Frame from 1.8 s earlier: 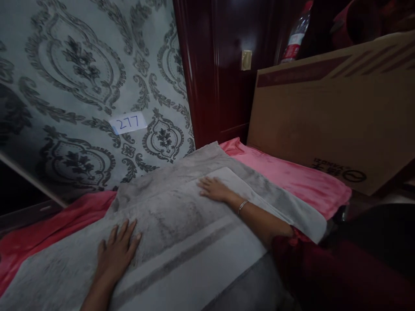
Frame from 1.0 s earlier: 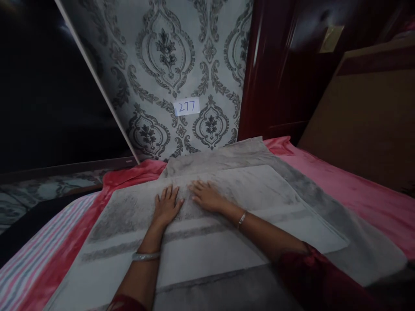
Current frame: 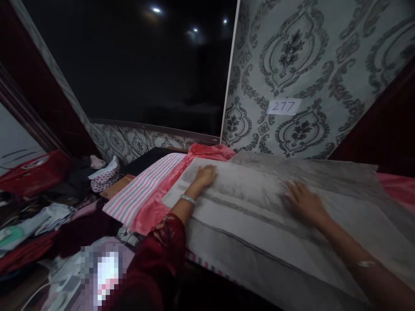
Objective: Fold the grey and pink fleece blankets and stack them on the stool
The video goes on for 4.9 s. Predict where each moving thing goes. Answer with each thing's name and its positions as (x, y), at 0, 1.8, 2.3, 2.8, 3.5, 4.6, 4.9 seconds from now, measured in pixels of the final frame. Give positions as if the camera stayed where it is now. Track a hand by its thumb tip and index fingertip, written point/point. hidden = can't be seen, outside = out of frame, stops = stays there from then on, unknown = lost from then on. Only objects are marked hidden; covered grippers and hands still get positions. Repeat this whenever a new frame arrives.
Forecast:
light grey fleece blanket: (256, 207) (278, 218) (287, 216) (296, 215) (319, 229) (308, 225) (311, 226)
left hand: (214, 173)/(215, 168) (183, 179)/(179, 180) (188, 178)/(187, 178) unknown
right hand: (272, 191)/(271, 182) outside outside outside (361, 234)/(352, 222) (271, 181)/(273, 185) (272, 178)/(272, 184)

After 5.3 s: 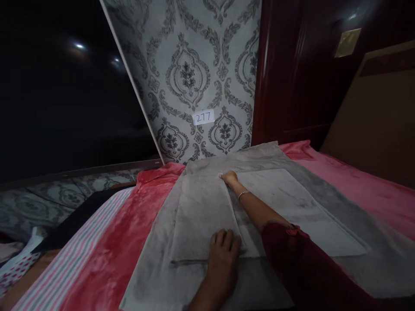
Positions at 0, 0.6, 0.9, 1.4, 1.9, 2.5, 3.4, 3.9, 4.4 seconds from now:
light grey fleece blanket: (252, 216) (253, 214) (253, 212) (258, 217) (258, 217) (245, 203) (242, 214) (224, 216) (224, 205)
left hand: (233, 247)/(239, 238) (234, 254)/(242, 242) (238, 254)/(241, 245) (209, 240)/(200, 221) (208, 235)/(200, 219) (228, 198)/(224, 188) (231, 197)/(232, 193) (200, 189)/(205, 190) (208, 177)/(205, 165)
right hand: (219, 176)/(223, 178) (223, 179)/(223, 178) (215, 185)/(214, 174) (207, 219)/(201, 204) (221, 251)/(209, 234) (325, 214)/(320, 203) (321, 203)/(314, 202) (220, 245)/(206, 235) (230, 235)/(210, 218)

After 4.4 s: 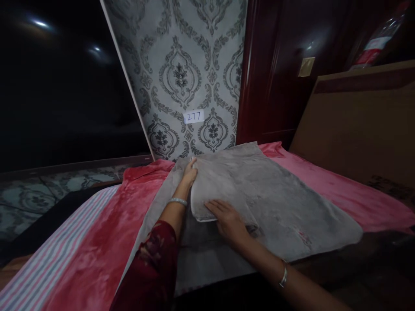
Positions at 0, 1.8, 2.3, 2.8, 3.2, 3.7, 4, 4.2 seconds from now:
light grey fleece blanket: (214, 194) (206, 202) stops
right hand: (220, 220)/(202, 206) (196, 239)/(186, 229) (201, 227)/(193, 208) (202, 255)/(189, 233) (217, 181)/(211, 174) (197, 187)/(194, 179) (186, 185)/(182, 179) (187, 183)/(182, 179)

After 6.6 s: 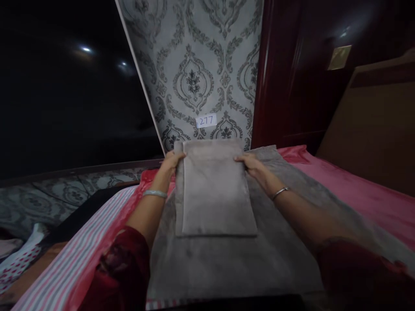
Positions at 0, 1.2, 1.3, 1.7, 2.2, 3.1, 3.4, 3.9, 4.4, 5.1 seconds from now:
light grey fleece blanket: (214, 188) (224, 233) (224, 233) (224, 233) (224, 233) (224, 233) (224, 233) (224, 233) (224, 233) (227, 235)
left hand: (186, 147)/(185, 146) (237, 287)/(242, 250) (237, 287)/(242, 250) (236, 289)/(238, 251) (215, 290)/(217, 253) (209, 295)/(211, 257) (207, 292)/(209, 256) (242, 296)/(249, 263) outside/(274, 277) (180, 245)/(176, 231)
right hand: (232, 160)/(233, 158) (237, 226)/(227, 213) (239, 211)/(231, 199) (234, 195)/(229, 185) (202, 210)/(195, 202) (196, 209)/(190, 203) (199, 191)/(197, 186) (231, 237)/(219, 220) (239, 193)/(234, 186) (272, 252)/(267, 228)

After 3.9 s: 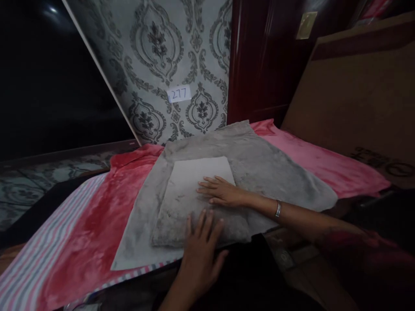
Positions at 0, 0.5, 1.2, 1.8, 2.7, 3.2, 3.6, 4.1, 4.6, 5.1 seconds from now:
light grey fleece blanket: (200, 199) (200, 199) (203, 203) (202, 207) (198, 196) (216, 198) (365, 234) outside hidden outside
left hand: (217, 247)/(222, 221) (237, 254)/(242, 227) (159, 220)/(155, 210) (162, 227)/(162, 216) (164, 219)/(163, 210) (155, 201)/(158, 194) (243, 154)/(238, 129) (318, 187)/(304, 170) unknown
right hand: (207, 204)/(196, 193) (215, 168)/(211, 162) (241, 209)/(238, 193) (249, 217)/(243, 214) (202, 220)/(202, 216) (239, 189)/(235, 182) (335, 133)/(320, 134) outside unknown

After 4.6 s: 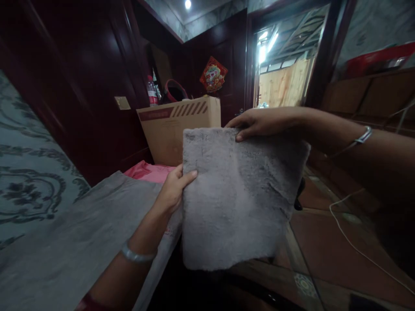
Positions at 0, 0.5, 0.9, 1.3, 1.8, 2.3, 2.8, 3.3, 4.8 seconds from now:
light grey fleece blanket: (237, 194) (255, 178) (253, 180) (253, 182) (255, 180) (256, 181) (255, 181) (255, 181) hidden
left hand: (199, 172)/(198, 167) (225, 158)/(225, 153) (223, 156)/(223, 152) (221, 155)/(222, 157) (242, 173)/(238, 161) (241, 175)/(239, 159) (241, 178)/(235, 164) (220, 181)/(220, 158) outside
right hand: (236, 140)/(222, 137) (266, 157)/(263, 155) (282, 164)/(273, 158) (282, 160)/(272, 158) (270, 177)/(268, 159) (274, 177)/(270, 159) (263, 177)/(261, 160) (264, 177)/(262, 159) (150, 264)/(146, 254)

